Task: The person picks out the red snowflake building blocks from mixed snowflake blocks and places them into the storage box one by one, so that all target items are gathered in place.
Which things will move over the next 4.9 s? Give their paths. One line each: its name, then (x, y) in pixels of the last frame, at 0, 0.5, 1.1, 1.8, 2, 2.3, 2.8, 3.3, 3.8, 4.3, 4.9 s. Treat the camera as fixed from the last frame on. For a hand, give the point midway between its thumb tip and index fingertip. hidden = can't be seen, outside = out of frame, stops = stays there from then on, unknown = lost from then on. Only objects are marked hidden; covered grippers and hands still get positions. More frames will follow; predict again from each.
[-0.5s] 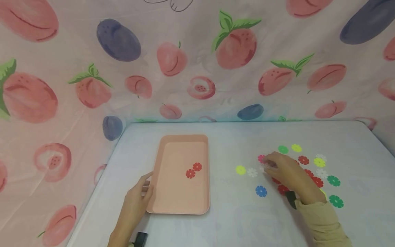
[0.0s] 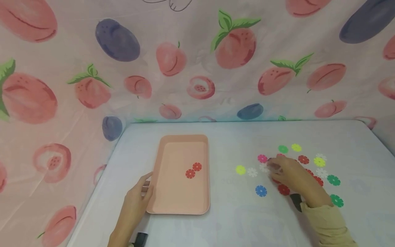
red snowflake block: (276, 177) (276, 177) (276, 177) (277, 176) (276, 176) (277, 175) (280, 172) (279, 172) (277, 173) (273, 170) (263, 168)
right hand: (268, 172) (273, 177) (274, 179) (274, 180) (273, 180) (273, 179) (272, 176) (275, 175) (275, 176) (269, 173) (259, 170)

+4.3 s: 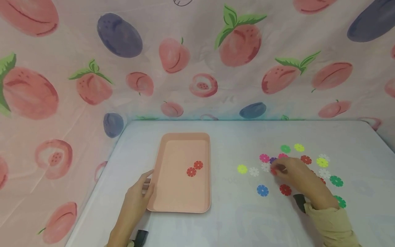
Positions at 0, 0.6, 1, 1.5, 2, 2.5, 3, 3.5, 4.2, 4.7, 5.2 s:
red snowflake block: (275, 170) (265, 168) (259, 167) (252, 167) (243, 168) (237, 169) (229, 169) (221, 170) (211, 171) (204, 174) (198, 176)
right hand: (272, 173) (262, 170) (257, 169) (250, 169) (241, 170) (235, 171) (227, 172) (219, 173) (209, 173) (203, 176) (197, 179)

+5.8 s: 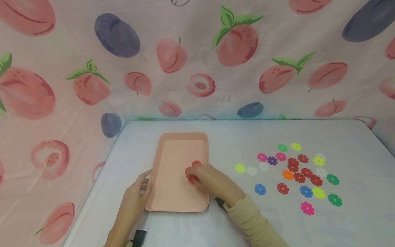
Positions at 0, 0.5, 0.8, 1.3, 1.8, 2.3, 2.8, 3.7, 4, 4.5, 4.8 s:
right hand: (191, 180) (193, 181) (193, 182) (193, 181) (193, 180) (195, 181) (201, 182) (219, 182) (225, 182) (235, 182) (241, 182)

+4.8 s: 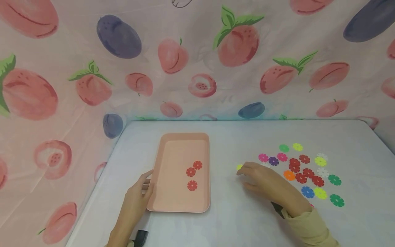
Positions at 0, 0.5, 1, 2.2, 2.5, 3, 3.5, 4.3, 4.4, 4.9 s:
right hand: (242, 182) (251, 182) (258, 186) (275, 192) (278, 192) (280, 192) (280, 192) (281, 188) stops

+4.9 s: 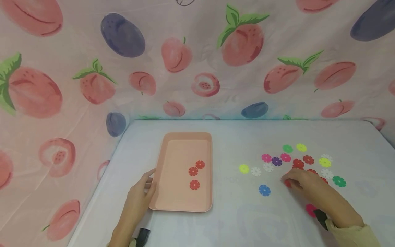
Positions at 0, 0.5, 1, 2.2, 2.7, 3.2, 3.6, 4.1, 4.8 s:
red snowflake block: (288, 183) (283, 182) (274, 180) (251, 174) (240, 173) (227, 173) (218, 173) (207, 173) (197, 174)
right hand: (285, 187) (279, 184) (270, 183) (249, 176) (238, 175) (225, 176) (215, 175) (206, 177) (197, 176)

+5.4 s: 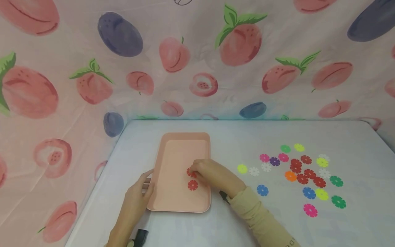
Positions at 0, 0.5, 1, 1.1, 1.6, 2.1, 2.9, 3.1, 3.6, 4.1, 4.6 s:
right hand: (194, 176) (194, 176) (194, 178) (195, 178) (195, 178) (198, 177) (203, 176) (207, 176) (218, 176) (228, 175) (237, 173)

